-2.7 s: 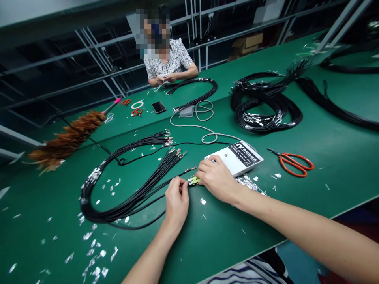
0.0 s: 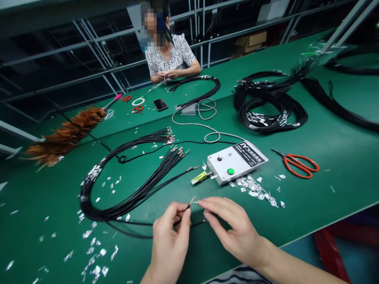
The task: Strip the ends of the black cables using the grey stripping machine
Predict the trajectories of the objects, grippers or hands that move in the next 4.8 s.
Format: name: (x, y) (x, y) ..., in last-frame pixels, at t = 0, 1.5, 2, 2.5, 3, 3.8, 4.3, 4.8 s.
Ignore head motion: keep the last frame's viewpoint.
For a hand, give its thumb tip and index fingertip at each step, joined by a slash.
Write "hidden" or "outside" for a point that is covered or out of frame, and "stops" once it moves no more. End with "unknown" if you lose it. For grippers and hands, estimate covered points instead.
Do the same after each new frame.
black cable: (145, 224) (143, 226) (145, 226) (150, 223) (151, 225) (149, 221) (154, 211) (156, 209)
left hand: (190, 209)/(192, 214) (189, 209)/(186, 214) (190, 200)/(188, 202) (198, 203)/(197, 198) (189, 201)/(191, 205) (188, 187)/(187, 192) (189, 181)/(190, 186) (190, 181)/(190, 186)
right hand: (208, 213)/(197, 205) (186, 204)/(187, 204) (187, 204)/(190, 210) (191, 200)/(192, 207) (200, 197)/(199, 203) (203, 176)/(201, 175) (203, 171)/(205, 178) (215, 173)/(211, 168)

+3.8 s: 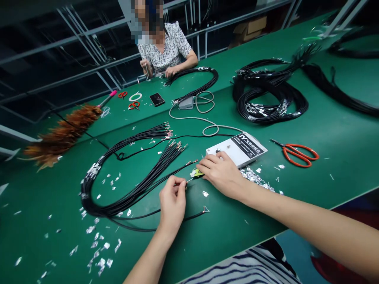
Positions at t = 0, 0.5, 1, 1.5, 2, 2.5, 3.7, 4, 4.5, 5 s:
black cable: (148, 215) (154, 205) (156, 202) (155, 206) (150, 222) (155, 231) (149, 225) stops
black cable: (163, 180) (163, 180) (163, 180) (163, 180) (163, 180) (163, 180) (150, 205) (151, 207) (152, 208) (155, 213)
left hand: (187, 180)/(186, 185) (188, 175)/(188, 180) (189, 174)/(189, 179) (186, 177)/(186, 181) (189, 193)/(188, 199) (198, 221)/(202, 232) (195, 196)/(198, 198) (195, 197)/(196, 200) (194, 197)/(195, 193) (194, 195)/(197, 200)
right hand: (202, 169)/(200, 168) (202, 165)/(204, 171) (213, 165)/(209, 161) (240, 169)/(234, 173) (215, 192)/(210, 189) (211, 214)/(213, 222) (209, 197)/(198, 187) (208, 191)/(202, 183) (194, 191)/(196, 196) (197, 194)/(200, 200)

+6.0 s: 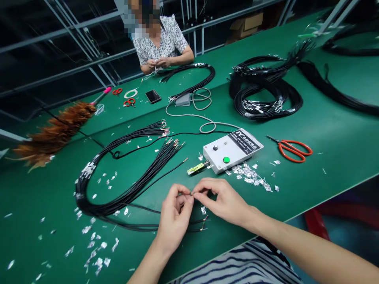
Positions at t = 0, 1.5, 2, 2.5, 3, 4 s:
left hand: (193, 195)/(190, 197) (193, 197)/(194, 190) (195, 195)/(193, 195) (186, 195)/(186, 198) (185, 198)/(185, 206) (188, 190)/(191, 196)
right hand: (196, 194)/(193, 197) (191, 195)/(194, 200) (192, 194)/(197, 201) (189, 196)/(194, 205) (189, 195)/(193, 205) (196, 192)/(196, 189)

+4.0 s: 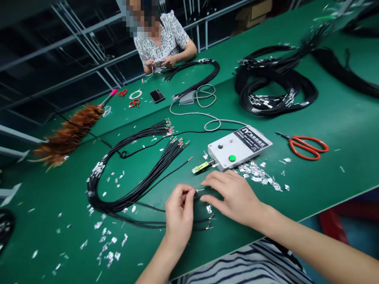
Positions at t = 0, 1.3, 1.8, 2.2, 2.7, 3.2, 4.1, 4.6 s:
black cable: (154, 208) (156, 206) (158, 206) (155, 212) (151, 219) hidden hidden hidden
black cable: (163, 177) (163, 177) (163, 177) (163, 177) (163, 177) (151, 202) (149, 215) (150, 217)
left hand: (193, 189)/(196, 195) (189, 171)/(190, 176) (188, 170)/(190, 175) (185, 172)/(186, 178) (194, 206)/(196, 214) (189, 194)/(192, 197) (190, 198)/(192, 197) (191, 199)/(192, 197)
right hand: (201, 191)/(201, 188) (203, 163)/(206, 166) (219, 161)/(215, 158) (243, 167)/(236, 173) (235, 186)/(225, 192) (210, 189)/(202, 179) (199, 191)/(198, 187) (191, 194)/(195, 196)

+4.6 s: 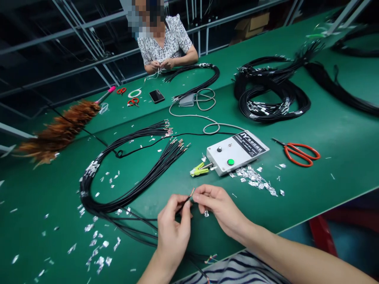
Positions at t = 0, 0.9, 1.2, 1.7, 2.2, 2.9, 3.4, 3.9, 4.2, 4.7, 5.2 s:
black cable: (147, 219) (151, 218) (149, 218) (152, 209) (154, 206) (146, 228) hidden hidden hidden hidden hidden
black cable: hidden hidden hidden hidden hidden hidden (137, 195) (135, 201) (155, 203) (151, 214) (150, 217)
left hand: (189, 201)/(191, 200) (190, 192)/(192, 198) (186, 187)/(188, 193) (188, 173)/(187, 178) (188, 172)/(189, 177) (193, 213)/(195, 220) (159, 170)/(161, 174) (166, 173)/(169, 171) (202, 191)/(208, 192) (199, 199)/(203, 203) (199, 198)/(201, 202)
right hand: (190, 196)/(193, 199) (194, 193)/(194, 190) (198, 179)/(199, 177) (199, 169)/(201, 169) (223, 163)/(219, 162) (241, 178)/(235, 182) (217, 200)/(210, 204) (216, 195)/(209, 199) (217, 189)/(211, 181) (212, 195)/(203, 188) (212, 198)/(205, 189)

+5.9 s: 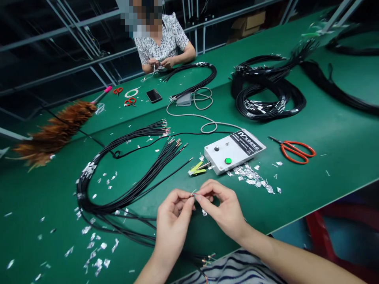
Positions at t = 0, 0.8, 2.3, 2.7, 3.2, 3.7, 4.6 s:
left hand: (197, 197)/(194, 198) (196, 195)/(195, 193) (189, 193)/(187, 200) (190, 196)/(189, 200) (193, 198)/(193, 204) (192, 198)/(192, 203) (190, 193)/(193, 198)
right hand: (197, 196)/(197, 201) (191, 198)/(193, 202) (198, 193)/(197, 196) (193, 197)/(195, 203) (197, 196)/(198, 198) (196, 194)/(193, 200) (197, 194)/(197, 193)

